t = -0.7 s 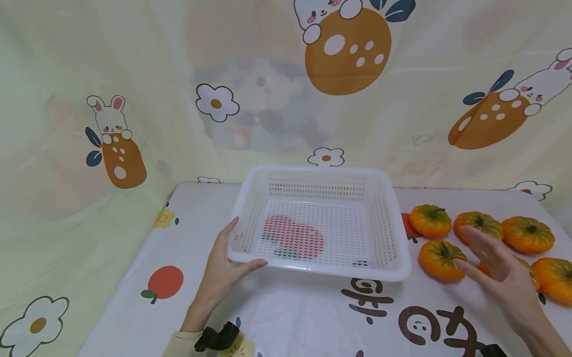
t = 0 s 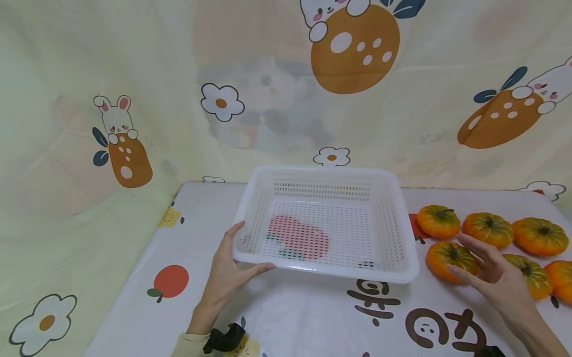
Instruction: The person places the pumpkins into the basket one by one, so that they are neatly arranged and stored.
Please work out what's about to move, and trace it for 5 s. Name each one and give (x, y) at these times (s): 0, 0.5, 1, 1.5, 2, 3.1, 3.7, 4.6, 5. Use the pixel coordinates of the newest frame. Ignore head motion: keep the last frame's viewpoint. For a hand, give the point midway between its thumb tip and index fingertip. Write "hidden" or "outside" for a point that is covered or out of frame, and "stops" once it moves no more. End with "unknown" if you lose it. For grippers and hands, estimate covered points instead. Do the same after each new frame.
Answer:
small orange pumpkin: (450, 262) (450, 262) (450, 262) (449, 260) (451, 260) (442, 231) (388, 205) (310, 208) (295, 207)
right hand: (458, 244) (454, 243) (449, 243) (443, 247) (446, 247) (435, 223) (382, 204) (308, 212) (295, 212)

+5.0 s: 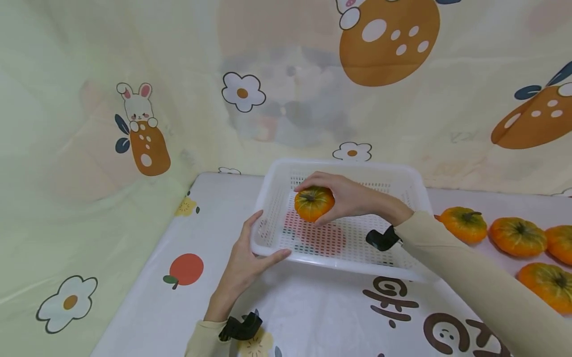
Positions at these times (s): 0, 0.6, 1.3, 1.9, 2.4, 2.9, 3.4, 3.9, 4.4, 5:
small orange pumpkin: (314, 203) (293, 222) (287, 230) (288, 232) (289, 232) (290, 233) (290, 233) (296, 235) stops
right hand: (313, 208) (296, 226) (291, 236) (294, 238) (295, 238) (296, 239) (295, 237) (316, 214) (397, 182) (464, 189)

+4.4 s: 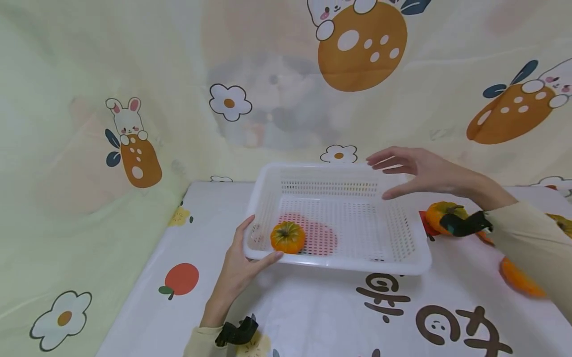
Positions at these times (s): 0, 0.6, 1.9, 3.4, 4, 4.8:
small orange pumpkin: (445, 215) (445, 215) (445, 217) (448, 208) (446, 172) (362, 165)
right hand: (381, 181) (443, 184) (440, 207) (442, 200) (437, 168) (356, 165)

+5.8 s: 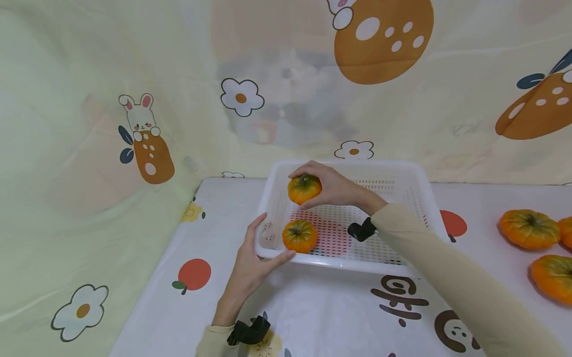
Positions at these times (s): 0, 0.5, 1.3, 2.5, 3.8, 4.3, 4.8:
small orange pumpkin: (305, 188) (302, 194) (296, 201) (303, 203) stops
right hand: (304, 192) (301, 197) (298, 205) (305, 202) (550, 213) unknown

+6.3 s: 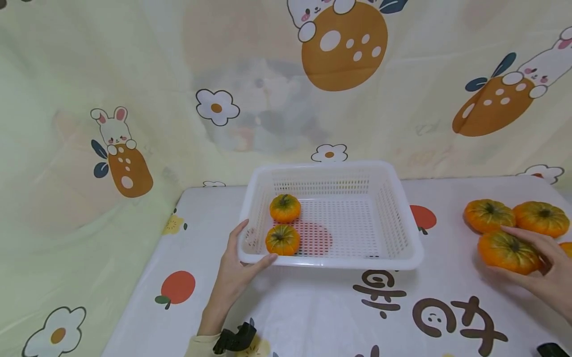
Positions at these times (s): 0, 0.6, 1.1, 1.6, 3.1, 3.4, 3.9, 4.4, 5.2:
small orange pumpkin: (509, 252) (420, 192) (346, 190) (322, 201) (312, 237) stops
right hand: (499, 235) (415, 193) (345, 194) (321, 208) (316, 244) (316, 243) stops

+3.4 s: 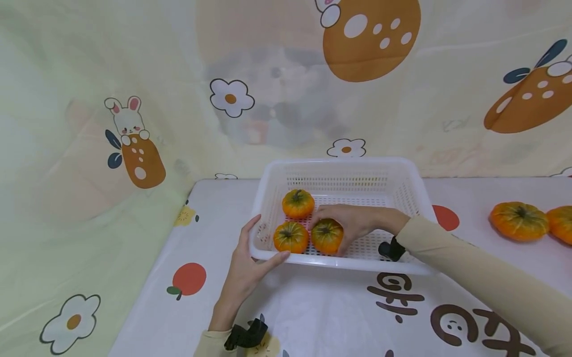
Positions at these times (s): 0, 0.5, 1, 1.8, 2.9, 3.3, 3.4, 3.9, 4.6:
right hand: (329, 242) (328, 241) (328, 241) (330, 238) (503, 184) (526, 180) (525, 184) (517, 198) (506, 212)

